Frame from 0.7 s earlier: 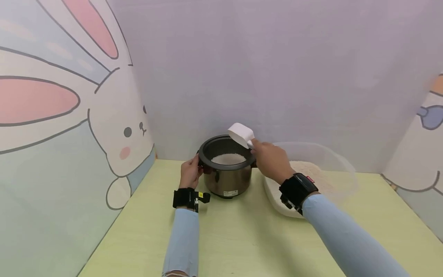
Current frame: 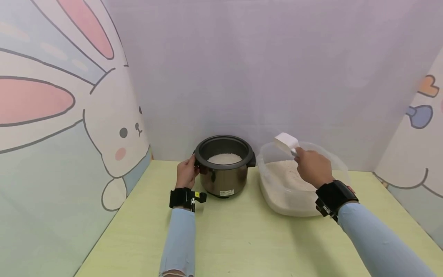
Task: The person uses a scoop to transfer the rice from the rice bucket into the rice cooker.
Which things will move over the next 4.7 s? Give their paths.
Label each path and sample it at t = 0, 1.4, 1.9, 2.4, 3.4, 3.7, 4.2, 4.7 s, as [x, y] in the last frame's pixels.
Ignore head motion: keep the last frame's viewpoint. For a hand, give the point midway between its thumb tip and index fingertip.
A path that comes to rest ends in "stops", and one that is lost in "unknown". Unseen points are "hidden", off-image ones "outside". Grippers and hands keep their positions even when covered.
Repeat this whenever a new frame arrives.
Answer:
white plastic rice scoop: [287, 144] [288, 174] [285, 176] [283, 178] [278, 171] [279, 169] [279, 163] [287, 152]
right hand: [298, 159] [299, 183] [297, 183] [294, 184] [290, 176] [290, 175] [292, 170] [299, 163]

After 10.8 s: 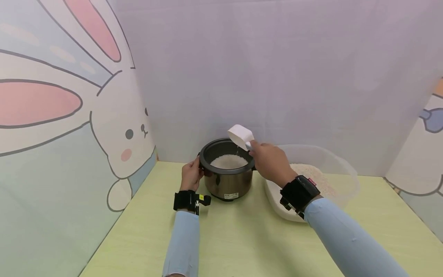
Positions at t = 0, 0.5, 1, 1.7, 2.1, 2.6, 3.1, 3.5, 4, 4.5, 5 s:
white plastic rice scoop: [242, 138] [240, 144] [240, 145] [271, 142] [288, 152] [295, 163] [299, 173] [294, 178] [291, 180] [288, 180] [286, 181]
right hand: [254, 150] [253, 155] [254, 157] [283, 155] [300, 165] [305, 178] [310, 184] [305, 188] [303, 190] stops

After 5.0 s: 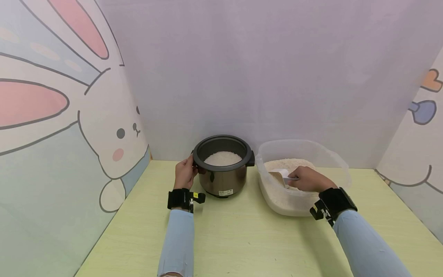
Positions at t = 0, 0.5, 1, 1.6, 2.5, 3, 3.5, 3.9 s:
white plastic rice scoop: [280, 177] [278, 176] [277, 174] [277, 169] [283, 154] [287, 148] [273, 134] [259, 132]
right hand: [294, 184] [287, 181] [287, 177] [289, 173] [299, 161] [300, 153] [283, 139] [269, 143]

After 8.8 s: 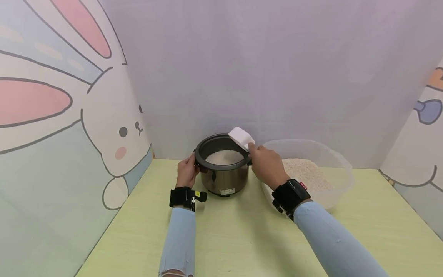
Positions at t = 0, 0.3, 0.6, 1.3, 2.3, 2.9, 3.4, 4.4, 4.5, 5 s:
white plastic rice scoop: [242, 139] [241, 141] [251, 136] [294, 143] [310, 162] [302, 168] [298, 171] [286, 175] [284, 175] [281, 173]
right hand: [252, 151] [252, 152] [260, 149] [303, 157] [319, 174] [314, 178] [310, 180] [299, 182] [297, 181] [293, 178]

